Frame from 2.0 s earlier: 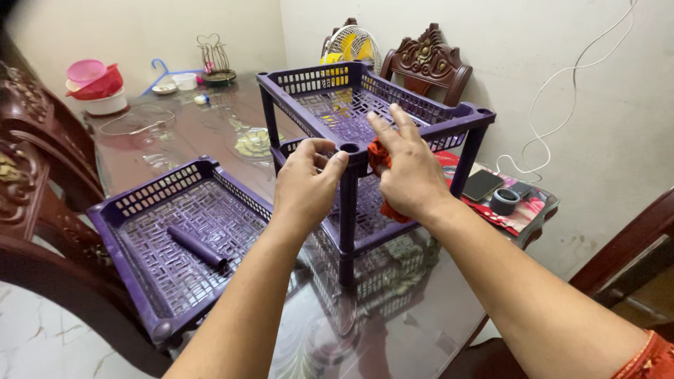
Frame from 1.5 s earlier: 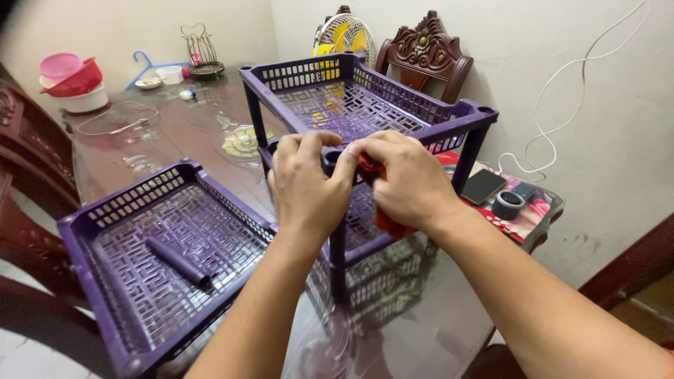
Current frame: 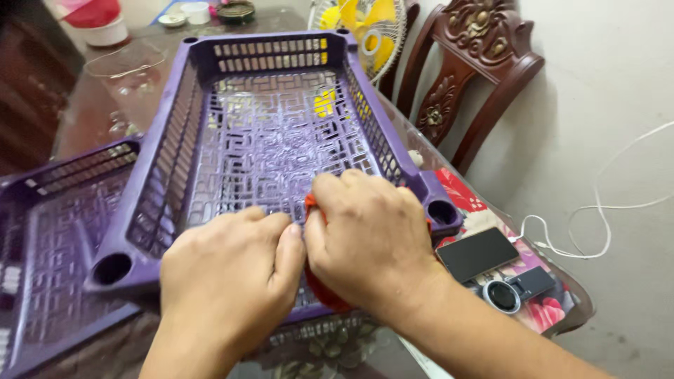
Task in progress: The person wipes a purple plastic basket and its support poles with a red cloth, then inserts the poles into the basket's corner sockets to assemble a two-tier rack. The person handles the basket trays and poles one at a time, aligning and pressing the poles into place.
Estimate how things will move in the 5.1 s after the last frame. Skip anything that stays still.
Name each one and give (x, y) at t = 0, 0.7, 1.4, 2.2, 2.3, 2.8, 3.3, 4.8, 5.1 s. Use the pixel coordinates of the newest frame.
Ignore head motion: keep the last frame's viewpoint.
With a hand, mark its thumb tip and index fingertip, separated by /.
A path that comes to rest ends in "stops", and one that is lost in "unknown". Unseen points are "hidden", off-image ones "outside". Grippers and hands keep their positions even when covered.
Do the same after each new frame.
red cloth: (329, 263) (359, 250) (360, 244) (350, 259) (352, 260) (352, 254) (353, 248) (314, 226) (318, 214)
purple two-tier rack: (279, 168) (268, 158) (266, 164) (283, 164) (286, 165) (280, 171) (272, 169) (276, 168) (280, 166)
long purple support pole: (171, 320) (171, 320) (171, 320) (171, 320) (171, 320) (171, 320) (171, 320) (185, 301) (195, 292)
left hand: (295, 233)/(281, 249) (304, 218)/(276, 238) (301, 213)/(273, 235) (310, 222)/(283, 246) (309, 223)/(284, 249) (296, 224)/(273, 245) (299, 233)/(277, 246) (209, 279)/(103, 259) (211, 296)/(174, 275)
right hand: (317, 211)/(329, 213) (310, 200)/(331, 187) (316, 199)/(333, 194) (315, 210)/(325, 199) (317, 210)/(333, 206) (309, 209)/(327, 197) (305, 210)/(322, 193) (203, 306)/(206, 259) (226, 259)/(215, 249)

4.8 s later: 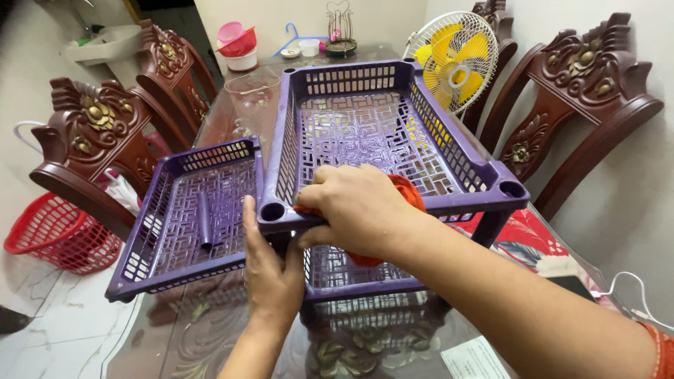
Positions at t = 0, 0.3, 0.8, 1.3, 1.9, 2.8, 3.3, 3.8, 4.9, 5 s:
red cloth: (392, 205) (396, 198) (408, 205) (415, 204) (415, 201) (417, 202) (419, 202) (419, 199) (423, 199) (424, 199)
long purple support pole: (284, 247) (288, 250) (292, 255) (296, 253) (295, 249) (300, 256) (295, 252) (296, 247) (304, 259) (304, 258)
left hand: (306, 232)/(245, 200) (300, 253)/(279, 231) (308, 248)/(289, 232) (309, 254)/(301, 232) (311, 252)/(306, 233) (311, 264)/(308, 247) (311, 248)/(296, 235) (319, 243)/(306, 221) (328, 251)/(322, 239) (330, 259)/(323, 241)
right hand: (301, 245)/(308, 214) (321, 218)/(315, 210) (310, 252)/(321, 220) (317, 232)/(325, 218) (316, 229)/(326, 214) (322, 228)/(327, 215) (318, 225)/(323, 212) (319, 222)/(326, 209) (326, 225)/(334, 213) (327, 225)/(332, 213)

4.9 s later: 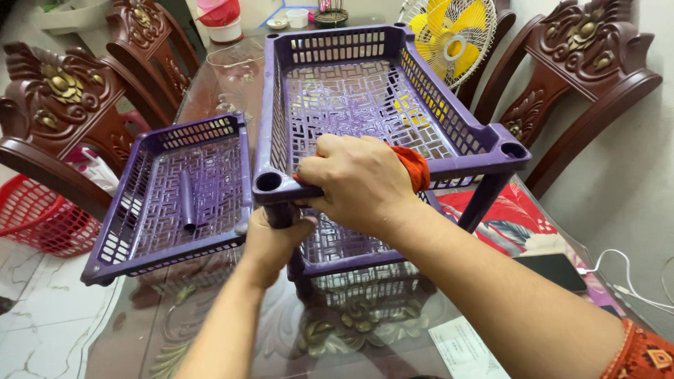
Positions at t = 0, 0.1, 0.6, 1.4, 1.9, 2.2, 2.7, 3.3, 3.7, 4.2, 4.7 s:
red cloth: (411, 168) (412, 168) (410, 166) (417, 165) (437, 155) (437, 155) (441, 155) (449, 151) (449, 151) (450, 152) (438, 146)
purple two-tier rack: (358, 135) (359, 134) (357, 130) (362, 128) (362, 119) stops
long purple support pole: (285, 232) (286, 231) (282, 223) (285, 225) (283, 215) (283, 213) (286, 212) (291, 211) (294, 217) (294, 224) (290, 215)
left hand: (311, 224)/(304, 210) (312, 231)/(306, 213) (304, 200)/(294, 201) (308, 210)/(285, 218) (305, 198)/(269, 199) (304, 195)/(281, 190) (317, 198)/(291, 181) (319, 200)/(282, 188) (312, 199)/(275, 187) (301, 199)/(286, 185) (308, 200)/(282, 192)
right hand: (307, 194)/(315, 182) (308, 194)/(313, 181) (308, 200)/(319, 185) (309, 202)/(319, 179) (329, 193)/(350, 166) (327, 187)/(350, 169) (328, 198)/(349, 167) (339, 189)/(356, 159) (339, 194)/(358, 160) (338, 195)/(355, 162) (334, 178)/(349, 156)

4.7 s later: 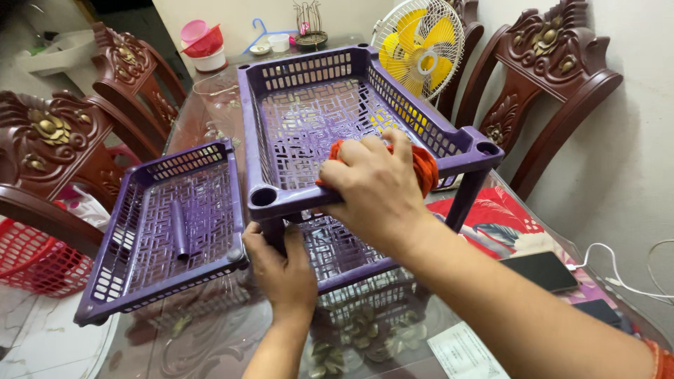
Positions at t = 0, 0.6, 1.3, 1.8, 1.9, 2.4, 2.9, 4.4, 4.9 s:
red cloth: (411, 165) (414, 171) (393, 161) (394, 162) (395, 160) (395, 158) (393, 159) (387, 168) (384, 166)
long purple support pole: (279, 242) (287, 254) (285, 249) (277, 248) (279, 245) (282, 247) (284, 252) (284, 256) (277, 254)
left hand: (296, 226)/(270, 220) (315, 248)/(295, 246) (302, 235)/(277, 240) (296, 235)/(282, 232) (296, 231)/(282, 229) (297, 239)/(291, 236) (300, 247)/(294, 236) (303, 234)/(297, 230) (291, 248)/(287, 238)
right hand: (317, 204)/(328, 182) (323, 204)/(332, 183) (348, 187)/(329, 175) (349, 185)/(330, 176) (348, 187)/(332, 175) (346, 186)/(331, 174) (345, 189)/(331, 174) (336, 196)/(328, 186) (346, 198)/(329, 187)

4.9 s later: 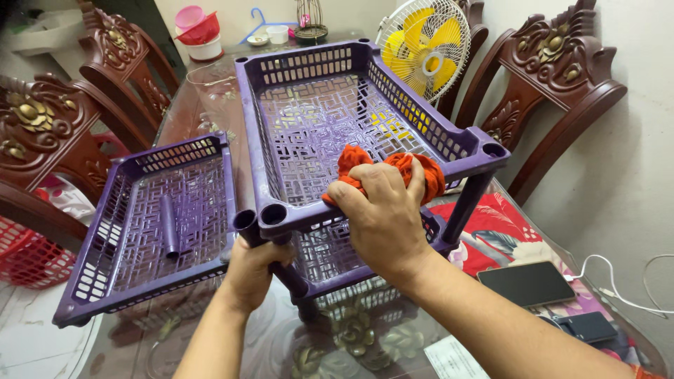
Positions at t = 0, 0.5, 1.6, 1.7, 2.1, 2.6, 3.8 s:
red cloth: (390, 171) (391, 171) (391, 170) (390, 170) (390, 169) (367, 163) (362, 223)
long purple support pole: (273, 256) (273, 253) (244, 250) (237, 258) (213, 241) (225, 181) (260, 174)
left hand: (288, 250)/(284, 240) (293, 236)/(283, 229) (243, 244)/(231, 225) (228, 244)/(220, 227) (182, 224)/(184, 206) (187, 168)/(188, 163) (244, 181)/(213, 141)
right hand: (348, 202)/(332, 191) (344, 201)/(332, 195) (351, 203)/(333, 193) (352, 203)/(333, 194) (352, 202)/(330, 190) (380, 164)/(373, 122) (362, 133)/(357, 156)

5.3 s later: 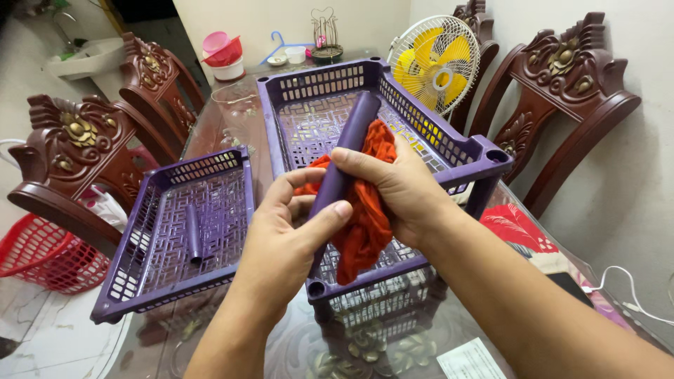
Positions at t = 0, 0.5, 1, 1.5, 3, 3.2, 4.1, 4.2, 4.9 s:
red cloth: (360, 205) (383, 162) (336, 134) (307, 147) (413, 139) (349, 170) (298, 165) (316, 160) (381, 160)
long purple support pole: (339, 174) (328, 183) (302, 209) (281, 217) (256, 171) (276, 179) (305, 196) (301, 207) (287, 182)
left hand: (342, 211)/(328, 178) (329, 231)/(327, 230) (310, 246)/(314, 214) (296, 237)/(295, 227) (197, 212)/(222, 227) (222, 203)/(256, 214) (256, 211)/(285, 227) (262, 216)/(295, 225) (237, 214)/(259, 231)
right hand: (342, 149)/(348, 137) (368, 158)/(385, 113) (329, 193)/(301, 170) (298, 225)/(266, 206) (410, 112)/(424, 86) (335, 192)/(342, 146) (301, 248)/(266, 198) (328, 234)/(294, 169) (377, 108)/(381, 79)

